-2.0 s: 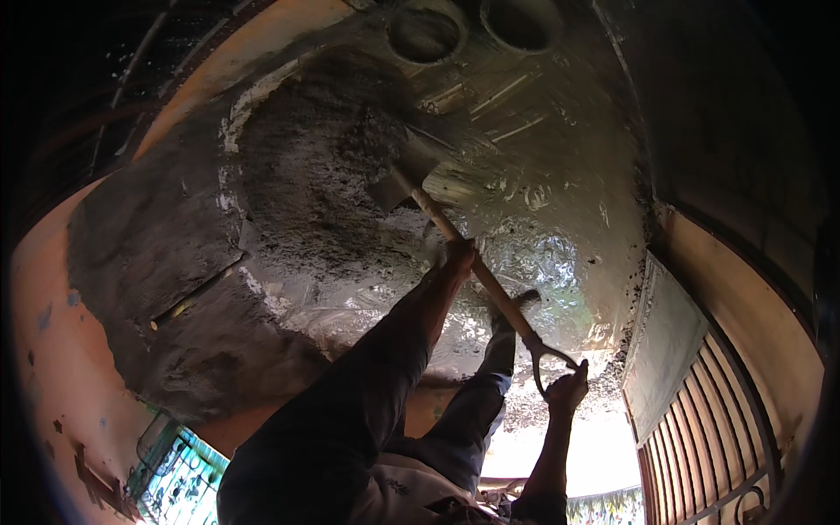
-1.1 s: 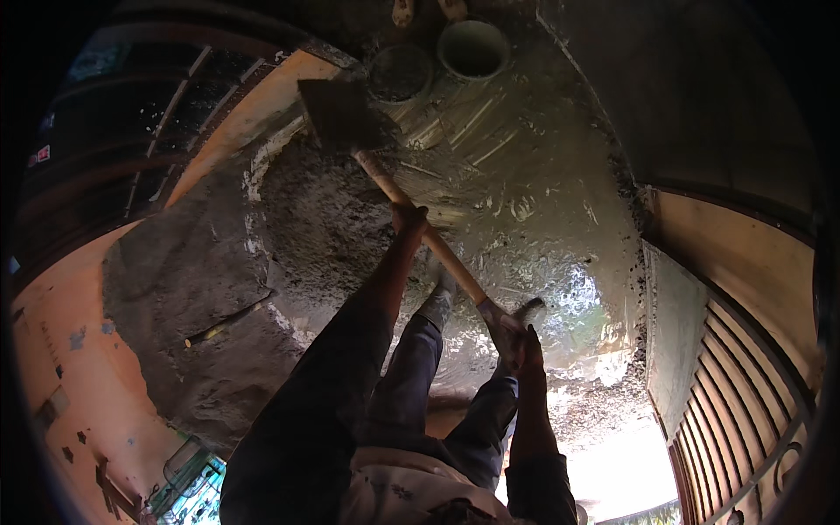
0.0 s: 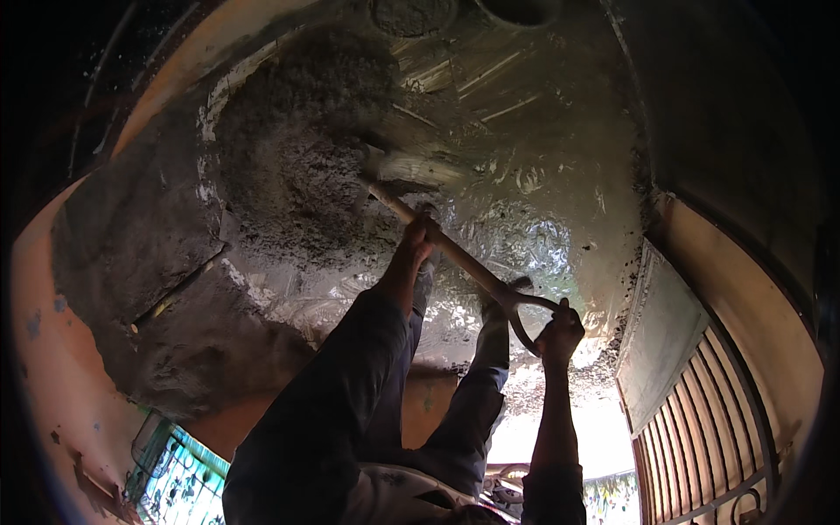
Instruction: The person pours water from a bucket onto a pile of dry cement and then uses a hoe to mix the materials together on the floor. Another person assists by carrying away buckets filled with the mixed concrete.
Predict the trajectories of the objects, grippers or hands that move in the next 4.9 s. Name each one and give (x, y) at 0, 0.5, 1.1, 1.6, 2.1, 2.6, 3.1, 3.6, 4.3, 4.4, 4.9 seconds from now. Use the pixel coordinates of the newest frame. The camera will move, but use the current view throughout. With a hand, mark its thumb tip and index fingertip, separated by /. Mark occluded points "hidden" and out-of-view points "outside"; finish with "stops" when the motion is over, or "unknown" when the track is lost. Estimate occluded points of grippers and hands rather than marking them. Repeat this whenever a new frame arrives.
wooden-shafted shovel with D-handle: (428, 230) (422, 270) (551, 207) (528, 174) (519, 251) (411, 213) (417, 247) (500, 242) (576, 204) (596, 225) (503, 408)
left hand: (424, 212)/(423, 214) (450, 276)/(446, 279) (567, 197)/(562, 198) (551, 121)/(544, 128) (530, 236)/(527, 239) (418, 192)/(417, 196) (436, 251)/(432, 254) (525, 255)/(518, 255) (591, 148)/(581, 157) (598, 171)/(588, 180) (507, 305)/(502, 310)
right hand: (560, 302)/(552, 313) (563, 398)/(548, 405) (570, 431)/(551, 431) (438, 343)/(467, 344) (571, 461)/(554, 453) (497, 327)/(519, 316) (555, 366)/(536, 374) (547, 441)/(541, 436) (489, 407)/(520, 402) (492, 437)/(521, 431) outside

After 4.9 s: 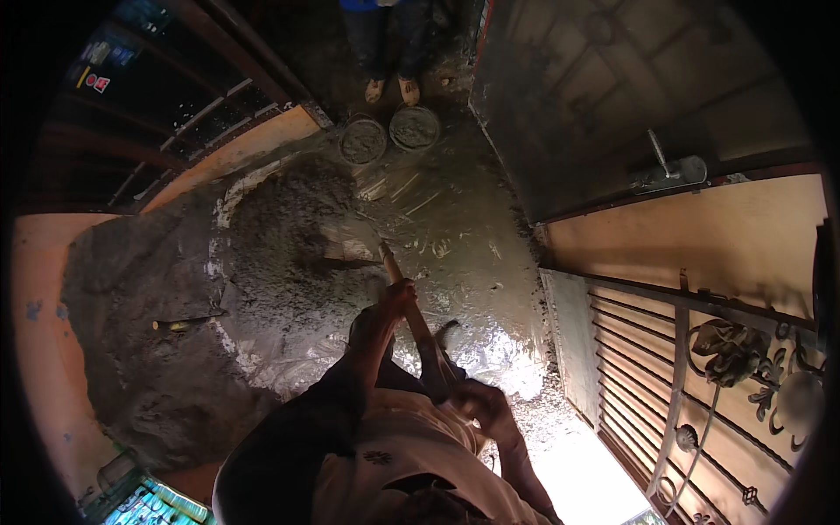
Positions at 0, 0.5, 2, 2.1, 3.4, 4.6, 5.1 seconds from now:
wooden-shafted shovel with D-handle: (403, 294) (403, 314) (301, 226) (304, 223) (251, 223) (242, 236) (266, 215)
left hand: (413, 279)/(411, 283) (410, 287)/(416, 292) (261, 231)/(261, 233) (261, 230)/(261, 232) (206, 245)/(210, 248) (217, 252)/(221, 257) (229, 238)/(231, 245)
right hand: (462, 399)/(454, 387) (422, 267)/(412, 276) outside/(507, 20) outside/(529, 10) (476, 171)/(480, 175) (376, 155)/(382, 159) (470, 145)/(469, 150)

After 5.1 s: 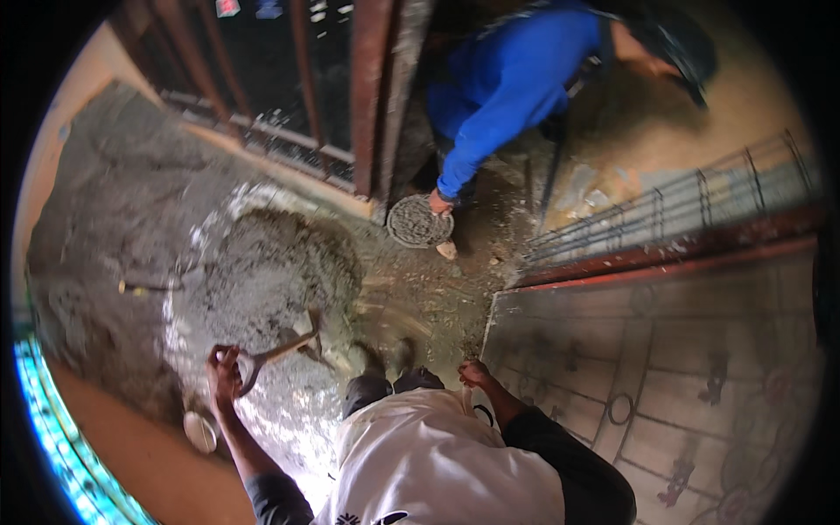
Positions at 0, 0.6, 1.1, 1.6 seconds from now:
wooden-shafted shovel with D-handle: (278, 352) (292, 352) (304, 357) (275, 361)
left hand: (236, 347)/(234, 353) (252, 339)/(250, 343) (269, 339)/(266, 341) (280, 355)/(272, 350)
right hand: (463, 369)/(459, 371) (448, 340)/(450, 343) (418, 344)/(423, 350) (273, 405)/(272, 404)

